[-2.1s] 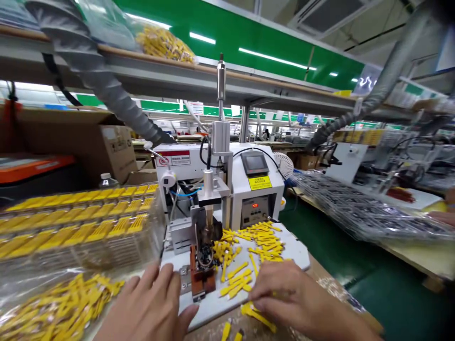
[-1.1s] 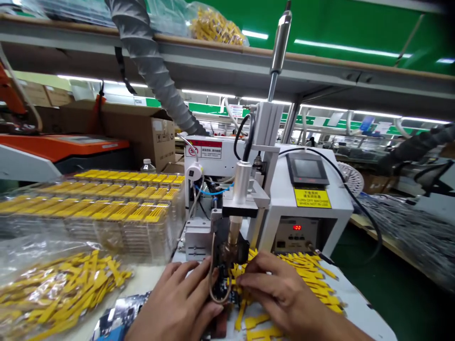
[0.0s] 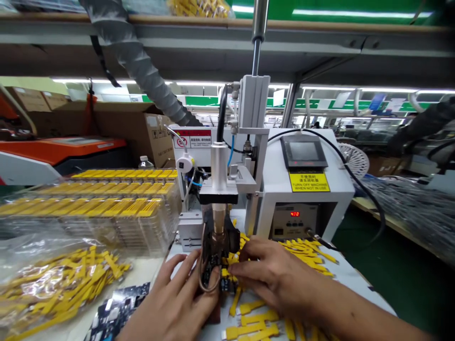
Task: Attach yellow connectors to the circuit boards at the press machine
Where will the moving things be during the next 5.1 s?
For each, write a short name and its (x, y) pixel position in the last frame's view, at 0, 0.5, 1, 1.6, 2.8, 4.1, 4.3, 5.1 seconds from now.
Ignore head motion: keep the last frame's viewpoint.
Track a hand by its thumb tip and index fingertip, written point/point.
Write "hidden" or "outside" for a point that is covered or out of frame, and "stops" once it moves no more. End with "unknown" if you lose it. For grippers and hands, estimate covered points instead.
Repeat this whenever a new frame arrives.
black circuit board: (218, 276) (215, 275) (215, 278) (217, 276) (214, 276) (207, 290) (208, 288) (211, 280)
left hand: (187, 297)/(221, 276) (190, 299)/(219, 276) (206, 293)/(221, 269) (203, 290)/(223, 281) (203, 292)/(212, 264) (206, 300)/(210, 271) (205, 299)/(211, 270) (204, 294)/(217, 274)
right hand: (240, 279)/(228, 278) (241, 289)/(222, 273) (241, 277)/(227, 275) (245, 275)/(226, 274) stops

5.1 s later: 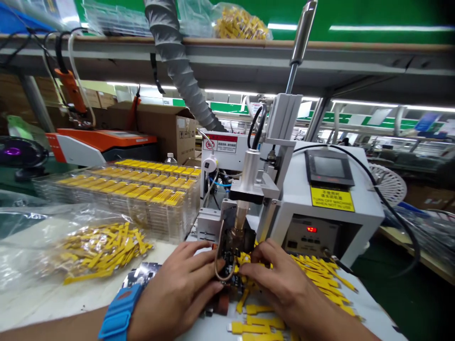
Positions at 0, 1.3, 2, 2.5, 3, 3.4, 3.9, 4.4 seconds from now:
black circuit board: (226, 270) (224, 285) stops
yellow flat connector cable: (240, 269) (248, 285) (244, 283) stops
yellow flat connector cable: hidden (254, 261) (245, 257) stops
left hand: (218, 281)/(231, 266) (217, 298)/(225, 273) stops
right hand: (258, 273)/(239, 270) (260, 266)/(252, 273) (250, 272)/(240, 274) stops

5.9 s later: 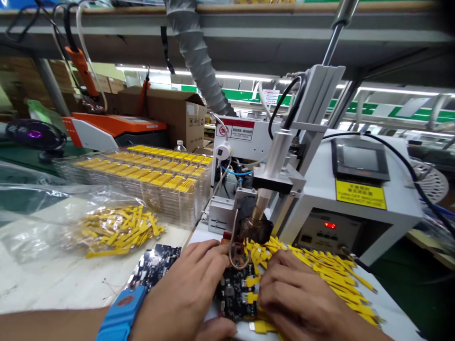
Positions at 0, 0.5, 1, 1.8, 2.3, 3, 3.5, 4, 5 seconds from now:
black circuit board: hidden hidden (165, 281) (230, 265) (238, 271) (238, 261) (239, 263) (240, 261) (241, 258)
yellow flat connector cable: hidden hidden hidden (291, 242) (259, 257) (254, 252) (255, 254) (253, 257) (254, 252)
left hand: (225, 313)/(236, 261) (231, 339)/(229, 258) (141, 283)/(170, 265) (226, 277)/(238, 221) (230, 285)/(240, 256) (231, 267)/(239, 243) (234, 266)/(244, 252) (234, 268)/(247, 255) (217, 279)/(245, 256)
right hand: (268, 300)/(266, 317) (269, 301)/(265, 316) (281, 282)/(270, 286) (302, 248)/(296, 251) (268, 262)/(256, 261) (267, 264)/(252, 260) (276, 266)/(253, 260) (277, 267)/(251, 260) (267, 272)/(247, 257)

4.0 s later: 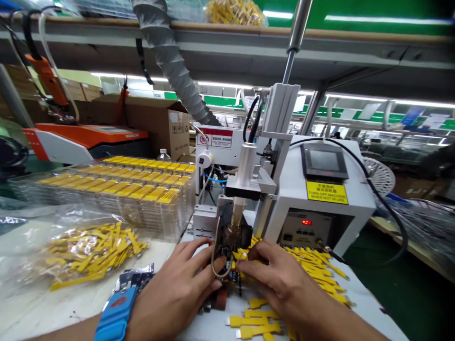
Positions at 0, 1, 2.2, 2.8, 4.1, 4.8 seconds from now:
left hand: (218, 279)/(231, 263) (202, 292)/(230, 264) (219, 279)/(231, 281) (219, 275)/(232, 285) (219, 277)/(233, 270) (217, 275)/(234, 269)
right hand: (260, 271)/(235, 267) (251, 277)/(231, 265) (254, 272)/(237, 267) stops

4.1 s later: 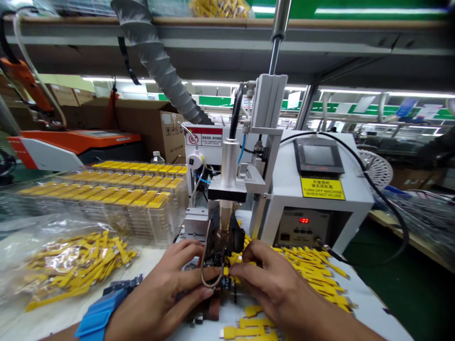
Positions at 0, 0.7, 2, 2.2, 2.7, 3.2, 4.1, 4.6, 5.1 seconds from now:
left hand: (209, 286)/(225, 278) (207, 284)/(226, 277) (207, 287)/(227, 278) (207, 288)/(223, 267) (207, 287)/(220, 262) (206, 287)/(220, 262) (207, 289)/(222, 272) (208, 288)/(223, 279) (208, 290)/(217, 264)

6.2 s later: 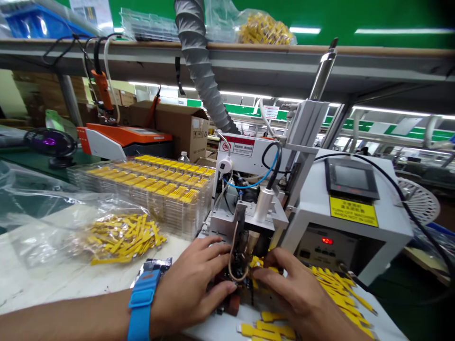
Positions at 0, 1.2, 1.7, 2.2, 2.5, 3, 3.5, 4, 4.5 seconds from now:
black circuit board: (237, 272) (235, 281) (231, 284) (228, 286) (235, 285) (237, 285) stops
yellow flat connector cable: (256, 270) (262, 288) stops
yellow flat connector cable: hidden hidden hidden (279, 267) (266, 267) (255, 268) (258, 262) stops
left hand: (230, 287)/(238, 263) (232, 299)/(233, 271) unknown
right hand: (269, 282)/(252, 276) (275, 264)/(263, 259) unknown

